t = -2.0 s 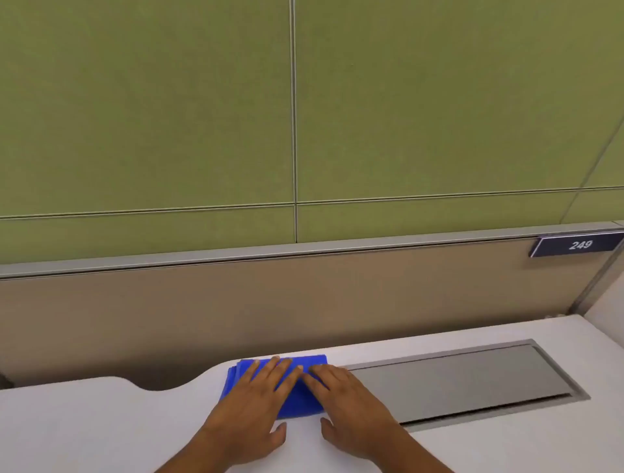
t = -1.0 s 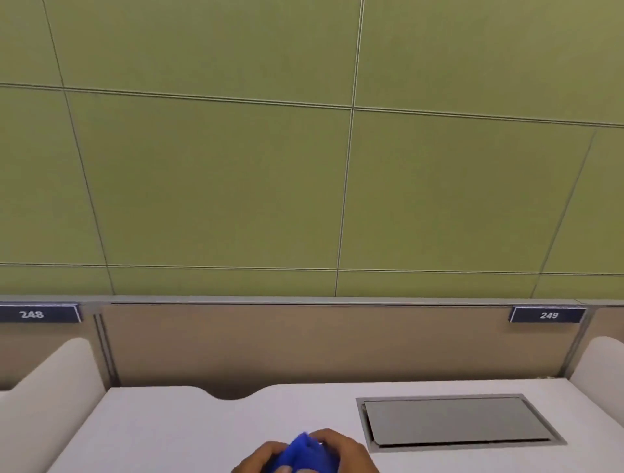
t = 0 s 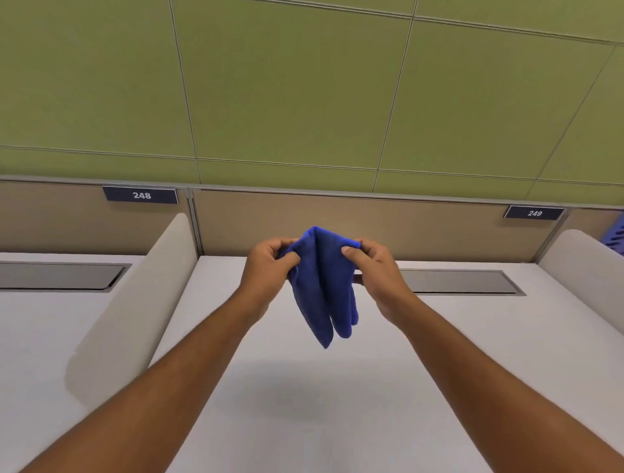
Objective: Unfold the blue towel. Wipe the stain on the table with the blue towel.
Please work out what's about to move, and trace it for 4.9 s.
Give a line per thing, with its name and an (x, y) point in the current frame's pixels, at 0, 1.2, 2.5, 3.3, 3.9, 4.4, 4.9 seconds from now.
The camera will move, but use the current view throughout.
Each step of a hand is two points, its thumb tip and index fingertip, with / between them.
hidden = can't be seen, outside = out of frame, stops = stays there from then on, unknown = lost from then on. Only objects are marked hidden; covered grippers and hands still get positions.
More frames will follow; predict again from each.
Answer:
blue towel: (324, 283) (301, 256) (230, 392) outside outside outside outside
left hand: (293, 262)/(308, 248) (312, 197)/(314, 194) (182, 446)/(174, 445) outside outside outside outside
right hand: (345, 251)/(336, 254) (331, 248)/(332, 212) (251, 328)/(251, 315) outside outside outside outside

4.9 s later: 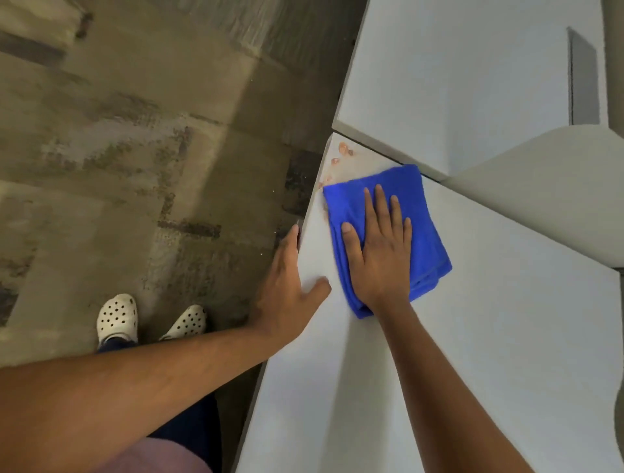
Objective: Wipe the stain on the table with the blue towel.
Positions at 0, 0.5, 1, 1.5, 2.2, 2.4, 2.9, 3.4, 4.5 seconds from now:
blue towel: (385, 237) (382, 192) (373, 205) (372, 237) (356, 193) (359, 185) (380, 196) (369, 207) (366, 214)
left hand: (326, 276)/(294, 224) (321, 277)/(294, 232) (323, 300)/(288, 244) (325, 302)/(287, 246) (331, 311)/(289, 247) (332, 311)/(290, 248) (333, 310)/(287, 247) (335, 343)/(285, 265) (331, 335)/(286, 261)
right hand: (350, 223)/(374, 191) (349, 169)/(373, 143) (342, 190)/(356, 159) (342, 230)/(351, 195) (316, 173)/(338, 142) (327, 170)/(339, 141) (344, 178)/(369, 149) (330, 194)/(351, 159) (327, 203)/(349, 170)

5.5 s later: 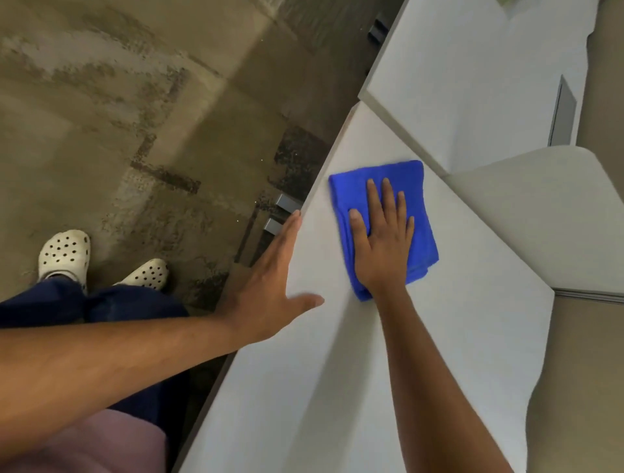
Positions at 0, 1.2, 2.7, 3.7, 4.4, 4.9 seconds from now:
blue towel: (384, 225) (379, 246) (441, 240) (374, 155) (387, 194) (354, 148)
left hand: (323, 296)/(296, 215) (322, 299)/(301, 219) (321, 296)/(296, 217) (326, 329)/(288, 224) (322, 308)/(304, 231) (313, 299)/(314, 246)
right hand: (356, 210)/(375, 183) (352, 246)/(359, 214) (428, 214)/(451, 210) (348, 132)/(371, 111) (362, 176)/(389, 156) (322, 156)/(321, 157)

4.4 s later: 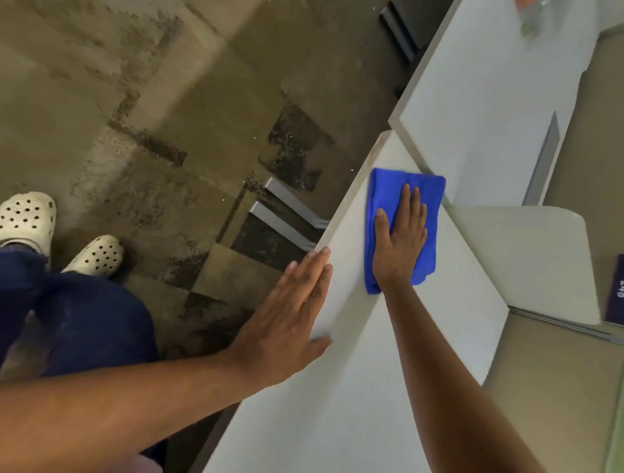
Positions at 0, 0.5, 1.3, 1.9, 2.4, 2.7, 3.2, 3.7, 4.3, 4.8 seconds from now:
blue towel: (403, 227) (381, 180) (368, 199) (396, 163) (404, 180) (379, 204) (377, 190) (379, 176) (386, 163) (432, 209)
left hand: (332, 333)/(326, 260) (327, 326)/(334, 276) (323, 372)/(343, 325) (315, 363)/(335, 338) (314, 366)/(335, 342) (312, 366)/(336, 340) (313, 365)/(333, 340) (314, 364)/(336, 341) (314, 363)/(333, 342) (314, 368)/(334, 341)
right hand: (384, 208)/(409, 188) (350, 183)/(345, 179) (331, 212)/(330, 202) (387, 136)/(384, 140) (390, 135)/(402, 140) (335, 204)/(339, 178) (344, 177)/(347, 155) (353, 164)/(348, 179) (373, 129)/(367, 143) (438, 170)/(423, 188)

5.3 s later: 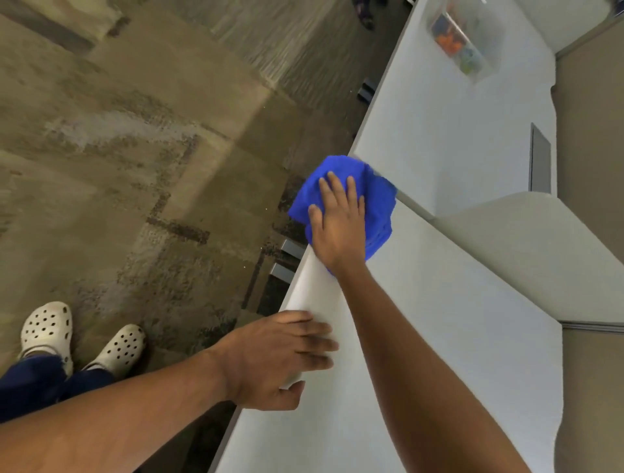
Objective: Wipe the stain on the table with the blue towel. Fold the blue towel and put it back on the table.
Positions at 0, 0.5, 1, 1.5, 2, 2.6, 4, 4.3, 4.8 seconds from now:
blue towel: (345, 209) (349, 186) (401, 217) (335, 246) (351, 209) (343, 280) (377, 255) (370, 261) (389, 247)
left hand: (310, 385)/(334, 359) (306, 384)/(330, 361) (304, 384)/(328, 361) (307, 387)/(332, 361) (301, 386)/(325, 364) (251, 292)/(280, 278) (430, 218)/(431, 213) (405, 210)/(414, 213) (400, 189)/(404, 199)
right hand: (316, 205)/(324, 181) (326, 181)/(328, 167) (387, 188)/(400, 200) (306, 253)/(322, 222) (317, 211)/(333, 186) (341, 316)/(343, 297) (432, 293)/(431, 289) (420, 295)/(425, 291) (421, 307)/(429, 302)

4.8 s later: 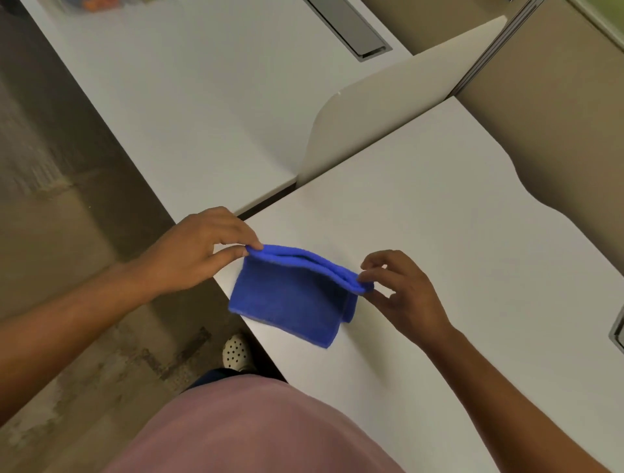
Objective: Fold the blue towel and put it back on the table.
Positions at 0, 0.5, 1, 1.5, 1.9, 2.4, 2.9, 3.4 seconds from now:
blue towel: (295, 292) (294, 302) (292, 311) (375, 305) (507, 322) outside (595, 266) (602, 269)
left hand: (247, 249)/(259, 248) (226, 307)/(243, 309) (283, 293)/(301, 258) (352, 281)/(372, 284) (472, 288)/(485, 299) (597, 263)/outside (572, 237)/(576, 247) (574, 250)/(599, 245)
right hand: (361, 285)/(361, 278) (342, 343)/(338, 333) (315, 302)/(317, 264) (408, 324)/(395, 293) (548, 336)/(537, 327) outside (612, 314)/(611, 293) outside

